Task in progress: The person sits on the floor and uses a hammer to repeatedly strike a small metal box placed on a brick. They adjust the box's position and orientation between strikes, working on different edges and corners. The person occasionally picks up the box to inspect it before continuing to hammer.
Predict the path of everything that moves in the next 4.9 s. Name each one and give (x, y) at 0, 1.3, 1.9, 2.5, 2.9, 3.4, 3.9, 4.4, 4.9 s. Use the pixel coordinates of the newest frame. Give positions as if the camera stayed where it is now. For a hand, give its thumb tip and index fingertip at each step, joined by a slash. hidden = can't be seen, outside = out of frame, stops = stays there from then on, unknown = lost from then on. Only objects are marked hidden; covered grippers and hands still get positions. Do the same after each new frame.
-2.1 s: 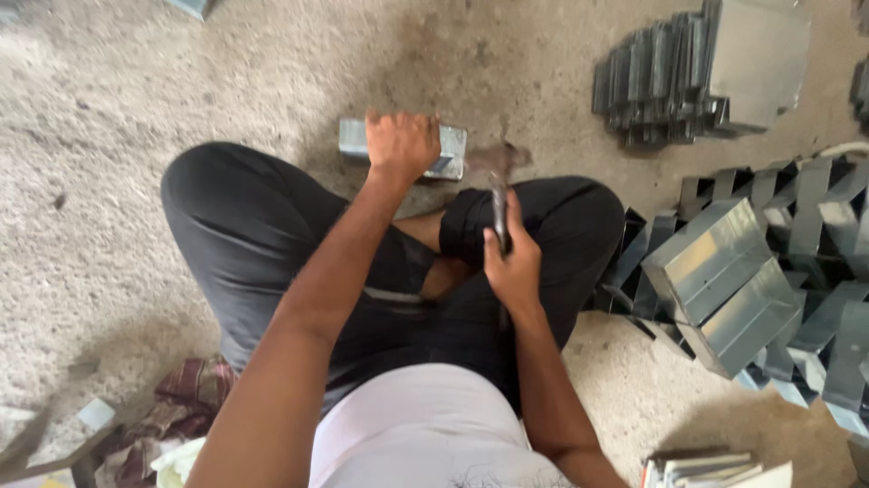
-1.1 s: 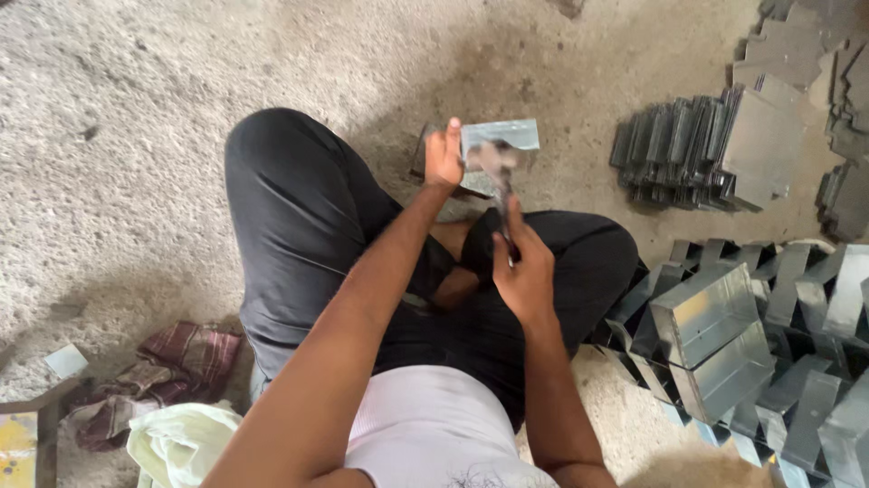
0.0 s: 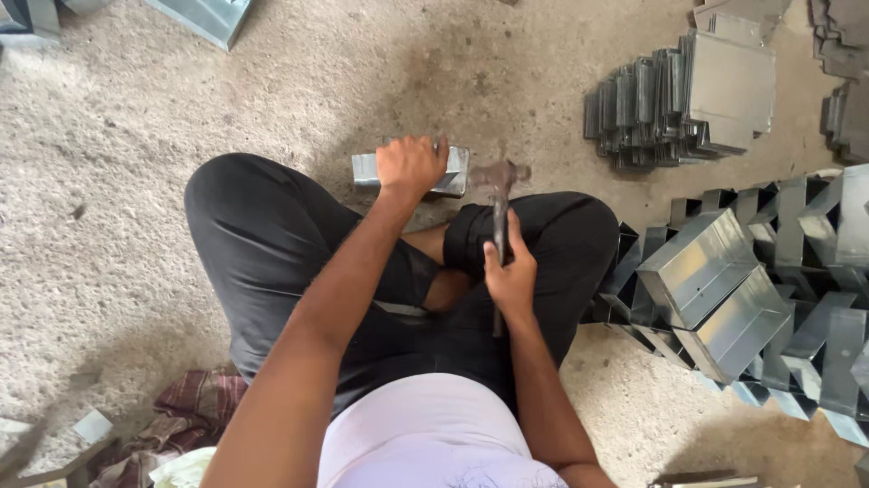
ball-peen hammer: (500, 224) (494, 175) (496, 180) (506, 166) (492, 176) (500, 222) (441, 194) (447, 178) (499, 180)
small sheet-metal box: (407, 169) (413, 179) (410, 141) (409, 154) (408, 156) (426, 148) (458, 136) (456, 145) (405, 163)
left hand: (444, 138)/(425, 153) (407, 151)/(423, 135) (424, 142)/(447, 118) (433, 148)/(434, 140) (429, 150)/(431, 142) (419, 151)/(424, 130) (425, 160)/(421, 143) (426, 166)/(420, 148) (383, 150)/(367, 113)
right hand: (486, 238)/(508, 208) (488, 205)/(505, 176) (489, 198)/(511, 171) (501, 191)/(518, 158) (495, 199)/(507, 163) (489, 234)/(505, 201) (450, 219)/(462, 177) (446, 209)/(452, 166) (487, 211)/(503, 174)

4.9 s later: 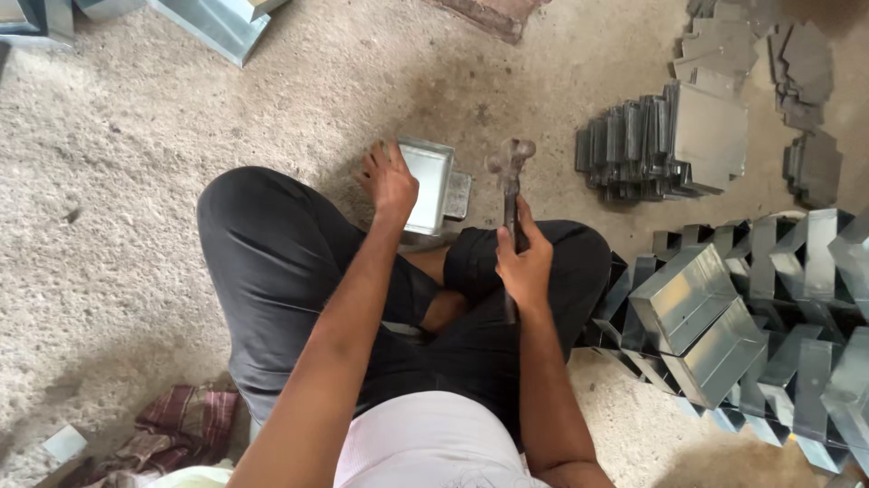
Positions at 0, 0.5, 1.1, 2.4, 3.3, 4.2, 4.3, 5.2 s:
ball-peen hammer: (511, 206) (510, 210) (595, 212) (510, 211) (507, 248) (488, 214) (490, 208) (481, 239)
small sheet-metal box: (418, 187) (420, 152) (418, 177) (415, 177) (422, 186) (418, 202) (419, 198) hidden
left hand: (398, 173)/(387, 138) (429, 190)/(436, 180) (452, 160)/(434, 172) (454, 160)/(437, 174) (462, 177)/(438, 183) (393, 184)/(393, 153) (393, 186)/(393, 160) (310, 120)/(309, 108)
right hand: (498, 234)/(515, 201) (498, 236)/(515, 214) (560, 258)/(585, 228) (502, 246)/(522, 215) (495, 271)/(509, 242) (474, 227)/(488, 199) (475, 223)/(491, 197) (518, 250)/(528, 233)

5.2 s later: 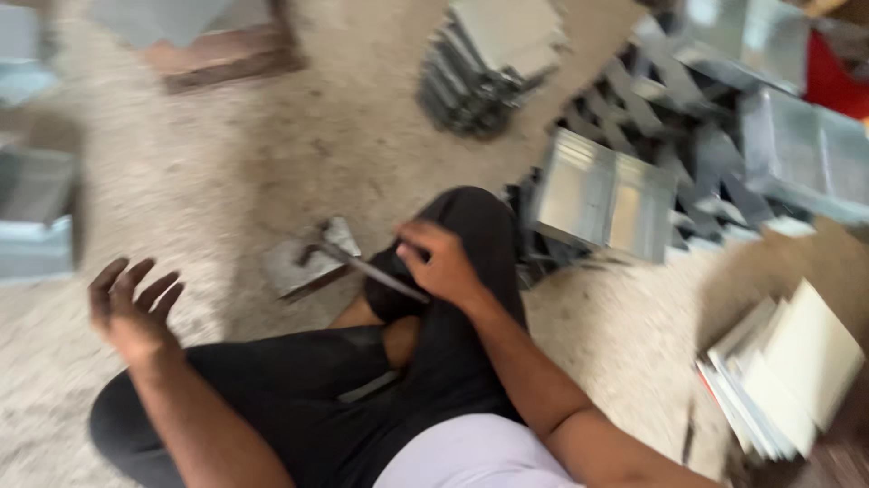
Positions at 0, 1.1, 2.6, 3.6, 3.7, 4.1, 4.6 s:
ball-peen hammer: (364, 267) hidden (385, 228) (340, 255) (327, 265) (399, 224) (376, 219)
small sheet-metal box: (574, 187) (294, 243) (306, 193) (329, 194) (323, 191) (291, 227) (295, 244)
left hand: (128, 277)/(122, 263) (273, 234)/(251, 217) (279, 226)/(262, 201) (302, 230)/(289, 215) (300, 230)/(286, 212) (307, 222)/(303, 205) (301, 221)/(299, 217)
right hand: (404, 253)/(402, 232) (333, 246)/(314, 245) (383, 247)/(384, 210) (359, 285)/(351, 247) (355, 286)/(343, 252) (415, 271)/(424, 219) (379, 240)/(377, 200)

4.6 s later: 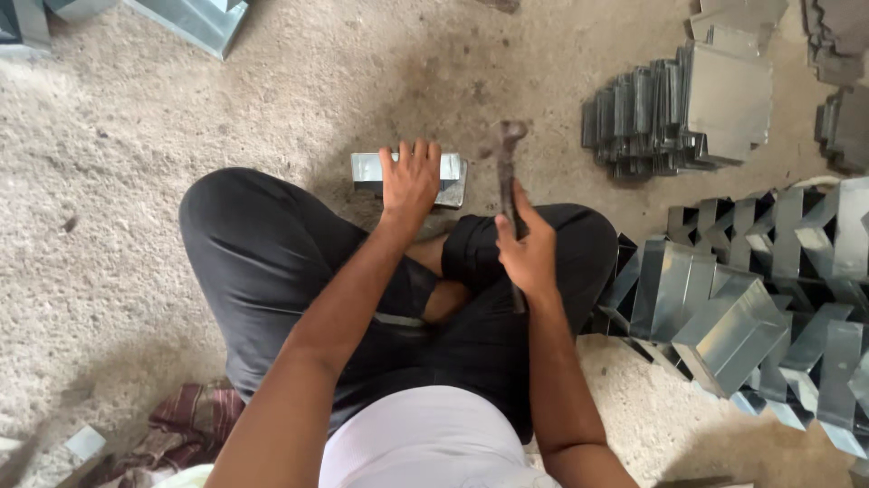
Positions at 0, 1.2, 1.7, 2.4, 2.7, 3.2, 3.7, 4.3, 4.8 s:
ball-peen hammer: (509, 192) (555, 192) (473, 180) (481, 205) (475, 210) (504, 210) (484, 204) (484, 205) (478, 193)
small sheet-metal box: (405, 169) (467, 146) (465, 147) (466, 147) (466, 145) (423, 190) (417, 185) (391, 128) (409, 133)
left hand: (429, 153)/(429, 148) (437, 171)/(433, 146) (437, 173)/(429, 151) (433, 168)/(428, 148) (433, 169)/(427, 150) (400, 168)/(396, 141) (394, 153)/(401, 128) (418, 144)/(422, 103) (390, 149)/(368, 114)
right hand: (496, 212)/(515, 177) (512, 239)/(554, 201) (470, 223)/(486, 182) (476, 242)/(485, 205) (470, 244)/(476, 209) (494, 242)/(509, 208) (475, 219)/(492, 188) (473, 217)/(488, 191) (475, 229)/(488, 201)

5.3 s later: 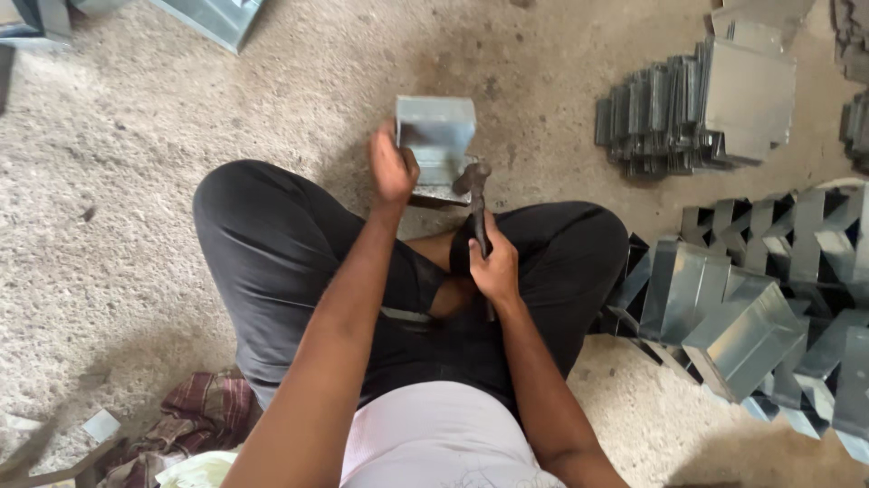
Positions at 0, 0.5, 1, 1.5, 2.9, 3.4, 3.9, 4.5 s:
ball-peen hammer: (479, 224) (472, 244) (473, 206) (467, 196) (445, 215) (458, 193) (453, 191) (453, 215)
small sheet-metal box: (434, 136) (431, 152) (445, 134) (455, 133) (440, 126) (446, 126) (448, 118) (455, 143)
left hand: (396, 143)/(390, 110) (406, 152)/(392, 125) (422, 176)/(438, 125) (423, 178)/(454, 127) (407, 138)/(431, 96) (409, 148)/(451, 100) (434, 157)/(449, 102) (442, 142)/(458, 96)
right hand: (471, 237)/(485, 207) (463, 252)/(473, 223) (465, 220)/(472, 199) (464, 187)/(461, 200) (446, 211)/(442, 226) (457, 194)/(455, 210) (458, 188)/(457, 201) (447, 193)/(447, 200)

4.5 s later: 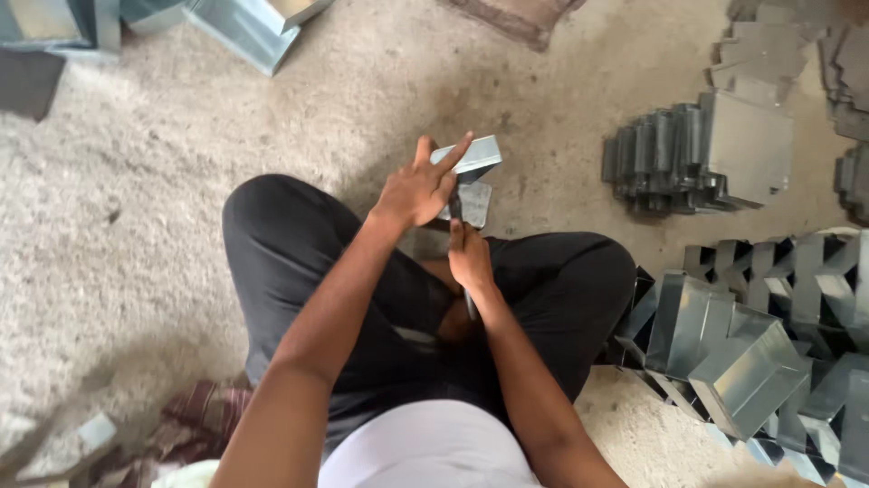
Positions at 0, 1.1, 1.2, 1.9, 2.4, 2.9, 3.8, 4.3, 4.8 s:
ball-peen hammer: (458, 230) (487, 229) (490, 222) (490, 242) (509, 192) (544, 184) (499, 219) (503, 223) (503, 225)
small sheet-metal box: (464, 160) (424, 152) (423, 151) (436, 221) (430, 206) (432, 204) (430, 209) (427, 186) (469, 158)
left hand: (453, 158)/(469, 117) (389, 154)/(373, 132) (395, 164)/(368, 139) (445, 196)/(443, 162) (410, 184)/(424, 149) (412, 179)/(425, 146) (410, 180)/(424, 141) (466, 201)/(466, 183) (423, 145)/(428, 174)
right hand: (453, 209)/(452, 217) (492, 232)/(477, 249) (494, 226)/(479, 243) (487, 225)/(475, 233) (502, 227)/(512, 203) (539, 216)/(552, 191) (494, 219)/(505, 200) (497, 225)/(501, 212) (490, 244)/(516, 214)

